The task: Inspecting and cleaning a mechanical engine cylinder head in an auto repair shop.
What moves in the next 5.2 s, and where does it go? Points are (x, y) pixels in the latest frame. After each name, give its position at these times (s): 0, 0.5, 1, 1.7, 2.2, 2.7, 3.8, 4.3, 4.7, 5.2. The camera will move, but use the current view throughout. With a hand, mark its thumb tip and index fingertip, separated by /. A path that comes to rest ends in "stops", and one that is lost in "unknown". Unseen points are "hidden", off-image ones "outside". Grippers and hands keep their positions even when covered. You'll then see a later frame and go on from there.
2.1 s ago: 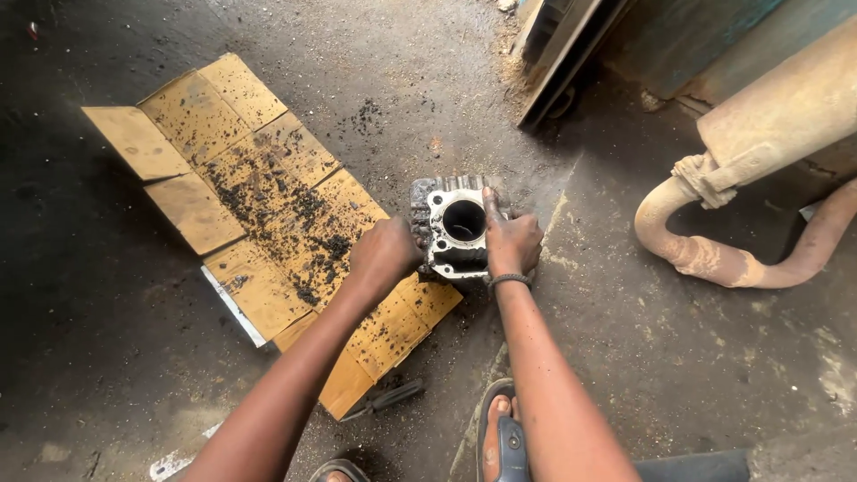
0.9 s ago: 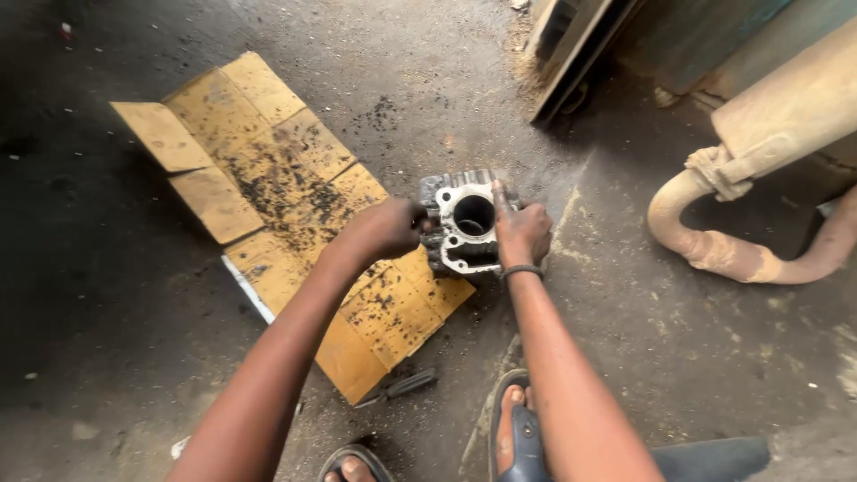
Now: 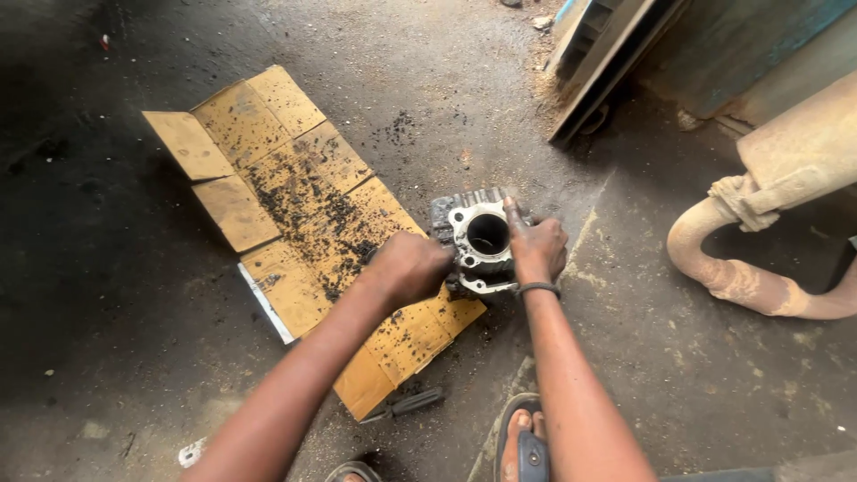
small cleaning brush: hidden hidden hidden (429, 249) (437, 258) (439, 252) (438, 253) (440, 267) stops
left hand: (430, 257)/(431, 270) (435, 252)/(432, 264) (441, 247)/(435, 260) (426, 264)/(416, 276) (409, 275)/(418, 285) (430, 272)/(432, 279) (436, 259)/(422, 268) (457, 240)/(453, 260) (440, 247)/(435, 254) (426, 262)/(435, 263)
right hand: (510, 204)/(519, 237) (510, 199)/(532, 220) (507, 200)/(527, 231) (507, 195)/(534, 218) (508, 197)/(531, 220) (516, 207)/(528, 235) (514, 202)/(538, 226) (519, 203)/(524, 231) (521, 204)/(533, 233) (522, 208)/(539, 231)

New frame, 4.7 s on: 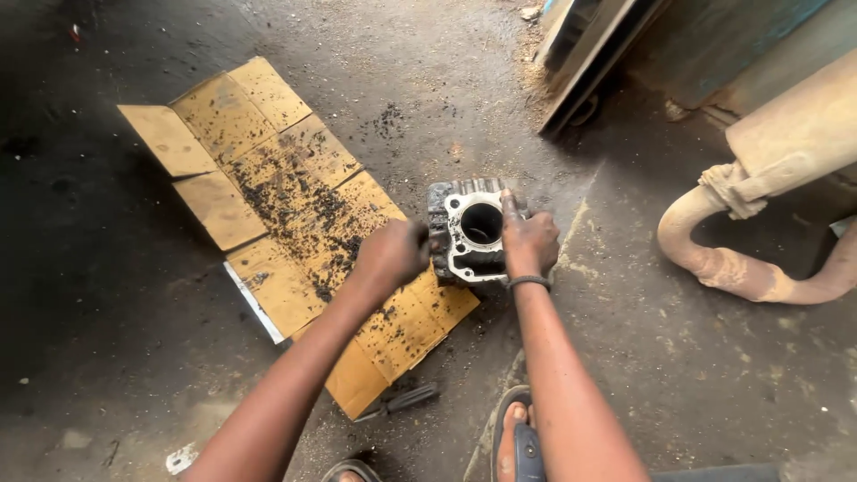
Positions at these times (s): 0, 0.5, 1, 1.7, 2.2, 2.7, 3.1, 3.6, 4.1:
small cleaning brush: (424, 266) (422, 267) (420, 269) (418, 249) (417, 235) (434, 254) (437, 268) (479, 319) (434, 244)
left hand: (426, 244)/(421, 251) (412, 259)/(421, 260) (416, 274)/(401, 287) (437, 287)/(421, 301) (427, 238)/(429, 257) (425, 265)/(416, 274) (438, 271)/(436, 281) (462, 312)/(456, 317) (420, 241)/(422, 261)
right hand: (507, 199)/(519, 229) (508, 203)/(525, 226) (505, 195)/(524, 225) (506, 196)/(516, 230) (510, 195)/(520, 232) (519, 194)/(525, 230) (523, 194)/(537, 229) (528, 192)/(528, 229) (528, 192)/(530, 227)

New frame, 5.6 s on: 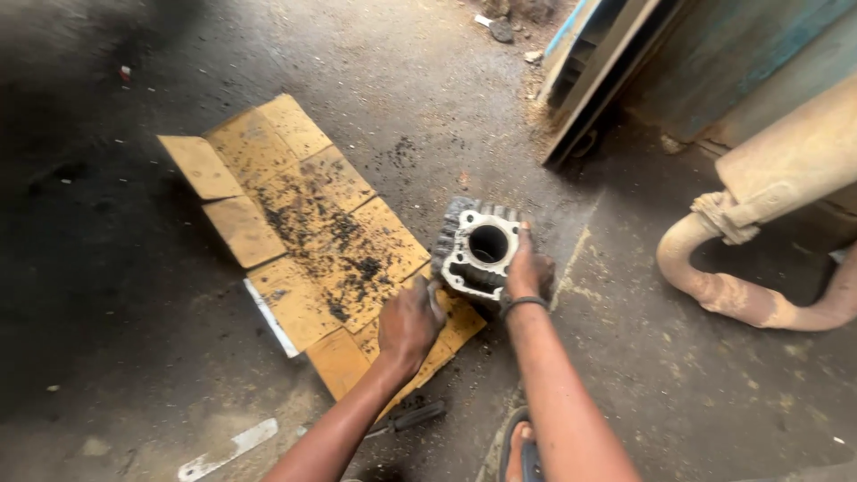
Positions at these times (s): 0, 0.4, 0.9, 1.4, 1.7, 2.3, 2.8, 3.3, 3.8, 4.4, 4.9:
small cleaning brush: (435, 291) (452, 298) (472, 308) (457, 283) (448, 269) (431, 240) (433, 259) (436, 279) hidden hidden (416, 240)
left hand: (425, 299)/(430, 292) (427, 252)/(428, 260) (459, 321)/(461, 316) (413, 258)/(427, 260) (418, 252)/(412, 271) (413, 231)/(414, 247) (424, 251)/(430, 266) (439, 285)/(439, 292) (431, 267)/(414, 280) (425, 272)/(425, 285) (421, 237)/(422, 254)
right hand: (524, 223)/(529, 260) (527, 222)/(519, 255) (533, 223)/(536, 252) (525, 216)/(522, 252) (522, 220)/(523, 254) (523, 223)/(524, 253) (520, 230)/(529, 249) (518, 217)/(527, 248) (514, 233)/(520, 246) (504, 237)/(520, 248) (503, 235)/(519, 243)

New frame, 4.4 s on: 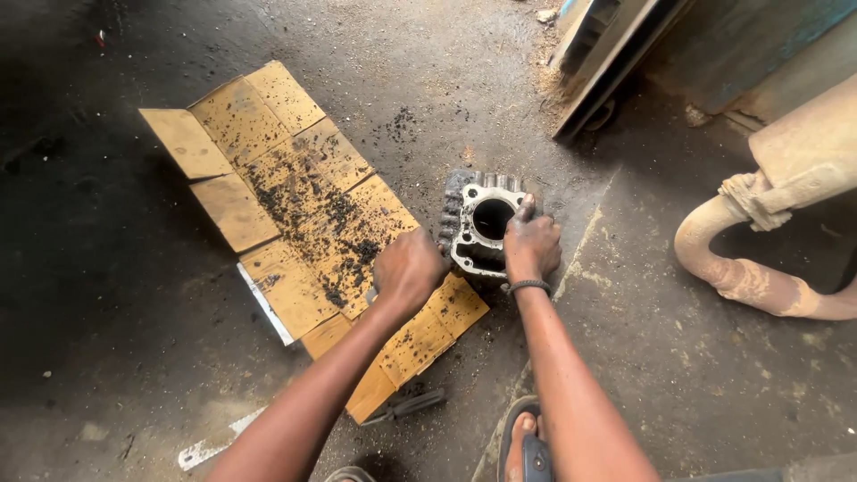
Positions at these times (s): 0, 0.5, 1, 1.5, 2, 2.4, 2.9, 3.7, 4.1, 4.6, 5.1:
finned metal engine cylinder: (486, 226) (476, 226) (493, 230) (485, 233) (496, 237) (473, 226) (449, 218) (451, 218) (450, 225) (450, 227) (458, 223)
small cleaning brush: hidden (415, 225) (440, 255) (427, 277) (518, 318) (491, 321) (378, 222) hidden hidden hidden hidden
left hand: (424, 261)/(425, 276) (421, 222)/(422, 240) (424, 269)/(428, 265) (428, 287)/(427, 280) (503, 322)/(505, 322) (483, 326)/(485, 322) (376, 235)/(379, 238) (429, 222)/(433, 212) (432, 236)/(429, 227) (438, 233)/(439, 241) (433, 203)/(435, 214)
right hand: (511, 221)/(528, 233) (510, 220)/(527, 228) (532, 207)/(545, 231) (524, 224)/(548, 230) (537, 208)/(519, 219) (513, 198)/(514, 215) (469, 207)/(492, 190) (465, 186)/(476, 199) (466, 203)/(472, 195) (474, 198)/(480, 191) (493, 184)/(478, 205)

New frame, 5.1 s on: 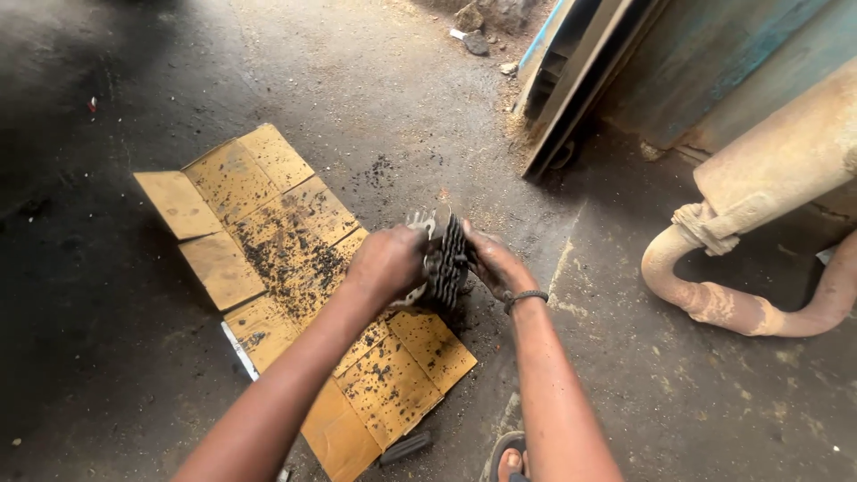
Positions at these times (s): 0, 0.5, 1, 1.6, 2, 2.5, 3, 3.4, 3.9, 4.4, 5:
finned metal engine cylinder: (434, 260) (431, 255) (432, 254) (424, 255) (423, 253) (425, 258) (425, 258) (428, 259) (425, 257) (423, 254) (419, 271)
left hand: (408, 242)/(410, 253) (403, 276)/(404, 285) (403, 282)/(406, 293) (401, 327)/(404, 301) (397, 325)/(403, 329) (399, 327)/(405, 339) (408, 317)/(412, 317) (407, 318)/(407, 304) (407, 312)/(406, 307) (410, 313)/(403, 293) (232, 331)/(207, 348)
right hand: (464, 222)/(452, 242) (462, 227)/(457, 248) (463, 220)/(451, 238) (458, 224)/(462, 236) (461, 224)/(454, 234) (464, 228)/(462, 242) (463, 230)/(457, 240) (462, 223)/(453, 239) (460, 223)/(448, 237) (458, 221)/(459, 248) (419, 254)/(435, 260)

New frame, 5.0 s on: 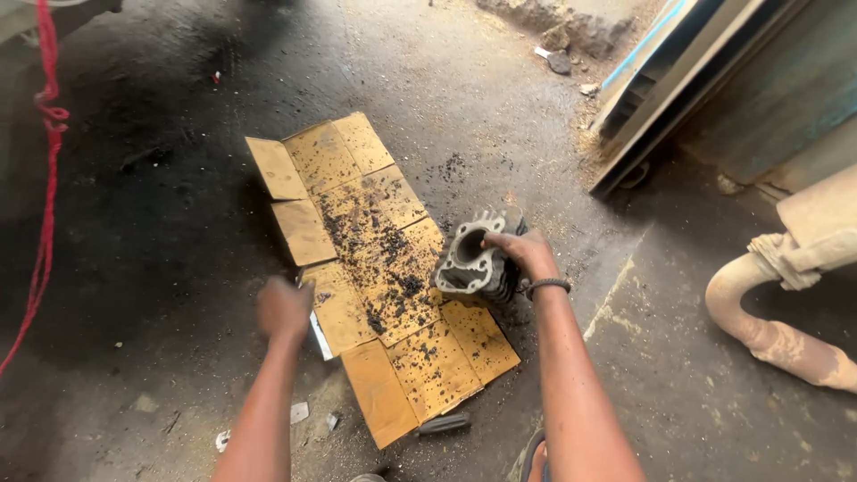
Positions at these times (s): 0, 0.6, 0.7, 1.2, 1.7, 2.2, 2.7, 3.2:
finned metal engine cylinder: (481, 258) (494, 263) (527, 254) (602, 159) (404, 245) (420, 244) (434, 252) (448, 247)
flattened brown and green cardboard: (374, 262) (385, 246) (371, 235) (427, 278) (440, 290) stops
small cleaning brush: (307, 284) (313, 190) (314, 170) (452, 250) hidden hidden hidden hidden
left hand: (314, 282)/(291, 292) (331, 220)/(327, 218) (312, 182)/(311, 182) (466, 253)/(455, 254) (364, 222)/(359, 218) (386, 237)/(387, 226) (422, 242)/(432, 227) (437, 238)/(431, 239)
right hand: (484, 242)/(497, 251) (502, 248)/(536, 250) (527, 236)/(554, 241) (606, 145)/(696, 109) (417, 273)/(407, 217) (436, 269)/(425, 220) (440, 290)/(421, 227) (444, 285)/(440, 218)

